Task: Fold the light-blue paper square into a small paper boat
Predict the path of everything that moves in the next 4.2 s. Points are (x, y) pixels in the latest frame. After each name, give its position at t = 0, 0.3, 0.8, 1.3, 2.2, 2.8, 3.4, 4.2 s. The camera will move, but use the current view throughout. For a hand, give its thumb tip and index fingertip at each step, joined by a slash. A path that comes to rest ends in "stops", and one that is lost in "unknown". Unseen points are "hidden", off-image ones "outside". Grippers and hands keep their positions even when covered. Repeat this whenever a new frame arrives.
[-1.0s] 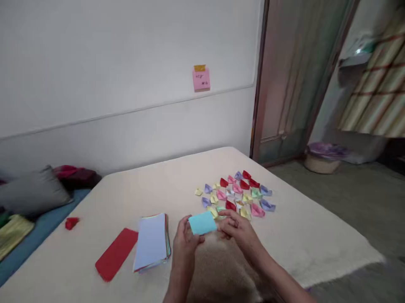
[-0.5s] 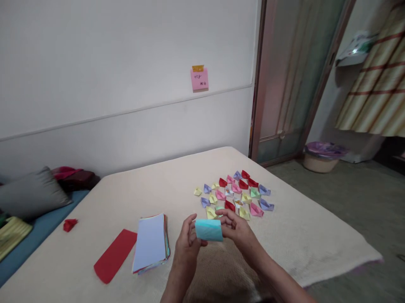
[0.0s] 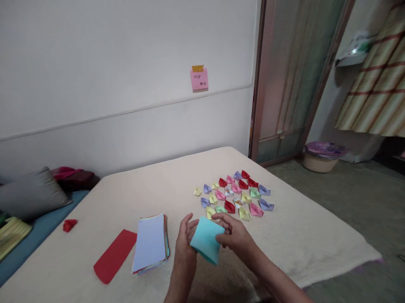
light-blue paper: (207, 240) (208, 223) (199, 222) (201, 226) (204, 224) (207, 225) (208, 220) (209, 237)
left hand: (201, 234)/(193, 216) (213, 254)/(210, 221) (201, 230)/(202, 225) (200, 233)/(200, 231) (204, 236)/(201, 223) (213, 238)/(206, 226) (206, 233)/(200, 222) (197, 235)/(199, 229)
right hand: (220, 238)/(213, 220) (220, 226)/(219, 210) (219, 227)/(213, 207) (214, 235)/(206, 230) (213, 232)/(213, 235) (214, 230)/(215, 225) (216, 231)/(214, 214) (215, 233)/(211, 213)

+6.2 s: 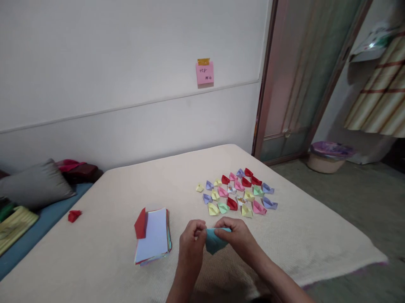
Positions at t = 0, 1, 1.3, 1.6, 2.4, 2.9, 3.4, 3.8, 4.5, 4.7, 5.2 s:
light-blue paper: (215, 239) (217, 225) (210, 219) (209, 224) (210, 225) (211, 227) (211, 228) (211, 228) (212, 233) (212, 230) (212, 226)
left hand: (206, 230)/(208, 232) (214, 235)/(213, 240) (210, 229)/(209, 234) (213, 231)/(213, 228) (211, 230)/(213, 228) (209, 227)/(212, 227) (205, 228)/(200, 220) (205, 229)/(199, 217) (207, 238)/(206, 231) (204, 231)/(202, 222) (202, 230)/(202, 231)
right hand: (217, 230)/(216, 234) (228, 208)/(219, 211) (216, 225)/(216, 219) (217, 229)/(216, 217) (217, 230)/(218, 222) (217, 227)/(216, 223) (220, 227)/(217, 224) (221, 227)/(217, 226) (220, 233)/(215, 231) (221, 230)/(218, 228) (226, 228)/(220, 225)

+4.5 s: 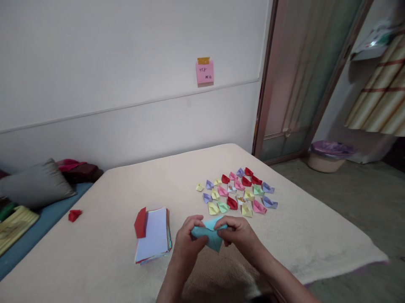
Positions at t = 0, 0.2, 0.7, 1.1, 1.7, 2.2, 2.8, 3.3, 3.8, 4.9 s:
left hand: (207, 237)/(206, 230) (204, 230)/(202, 222) (202, 229)/(202, 230) (202, 230)/(202, 231) (202, 229)/(202, 223) (201, 229)/(204, 230) (212, 233)/(214, 239) (201, 225)/(201, 229) (195, 221)/(192, 216) (205, 228)/(201, 223)
right hand: (220, 233)/(215, 231) (221, 229)/(218, 228) (225, 227)/(220, 225) (226, 228)/(221, 228) (220, 225)/(218, 219) (221, 223)/(221, 227) (216, 232)/(215, 236) (221, 221)/(222, 226) (222, 221)/(224, 223) (221, 230)/(218, 227)

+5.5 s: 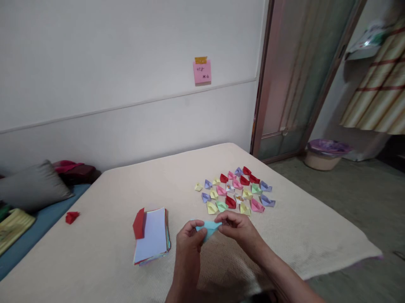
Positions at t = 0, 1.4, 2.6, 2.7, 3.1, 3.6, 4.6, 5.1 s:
right hand: (219, 228)/(216, 223) (222, 213)/(217, 215) (214, 223)/(214, 232) (218, 218)/(216, 223) (214, 228)/(214, 218) (215, 229)/(215, 224) (215, 230)/(215, 220) (217, 231)/(214, 220)

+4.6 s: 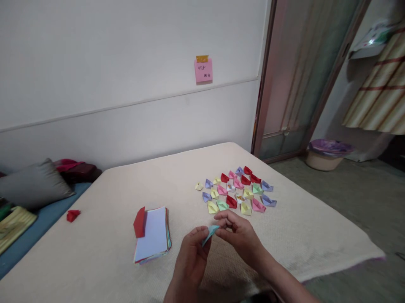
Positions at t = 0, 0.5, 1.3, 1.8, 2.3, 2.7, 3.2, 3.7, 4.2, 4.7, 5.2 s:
light-blue paper: (211, 232) (211, 233) (213, 230) (210, 229) (207, 227) (207, 229) (207, 229) (205, 231) (203, 230) stops
left hand: (209, 231)/(209, 229) (209, 231)/(207, 229) (210, 228)/(209, 227) (210, 228)/(206, 225) (206, 226)/(202, 224) (210, 229)/(209, 225) (209, 227)/(198, 214) (202, 224)/(193, 215) (199, 224)/(193, 218) (197, 224)/(193, 219) (192, 222)/(190, 221)
right hand: (215, 229)/(215, 219) (218, 230)/(215, 220) (219, 230)/(215, 229) (219, 228)/(216, 222) (221, 219)/(217, 219) (217, 228)/(217, 219) (220, 238)/(210, 233) (216, 242)/(204, 235) (211, 239)/(200, 234) stops

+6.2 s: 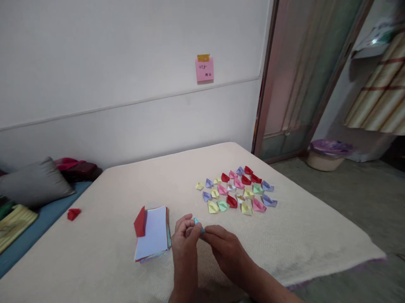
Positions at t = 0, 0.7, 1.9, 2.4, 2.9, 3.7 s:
light-blue paper: (200, 228) (205, 233) (210, 242) (210, 246) (210, 244) (208, 240)
left hand: (199, 223)/(199, 227) (191, 217)/(195, 221) (198, 225)/(200, 222) (201, 233)/(201, 231) (196, 222)/(198, 239) (203, 227)/(204, 237)
right hand: (212, 241)/(194, 232) (218, 241)/(207, 236) (225, 249)/(213, 237) (224, 251)/(210, 243) (225, 251)/(211, 242) (219, 246)/(213, 237)

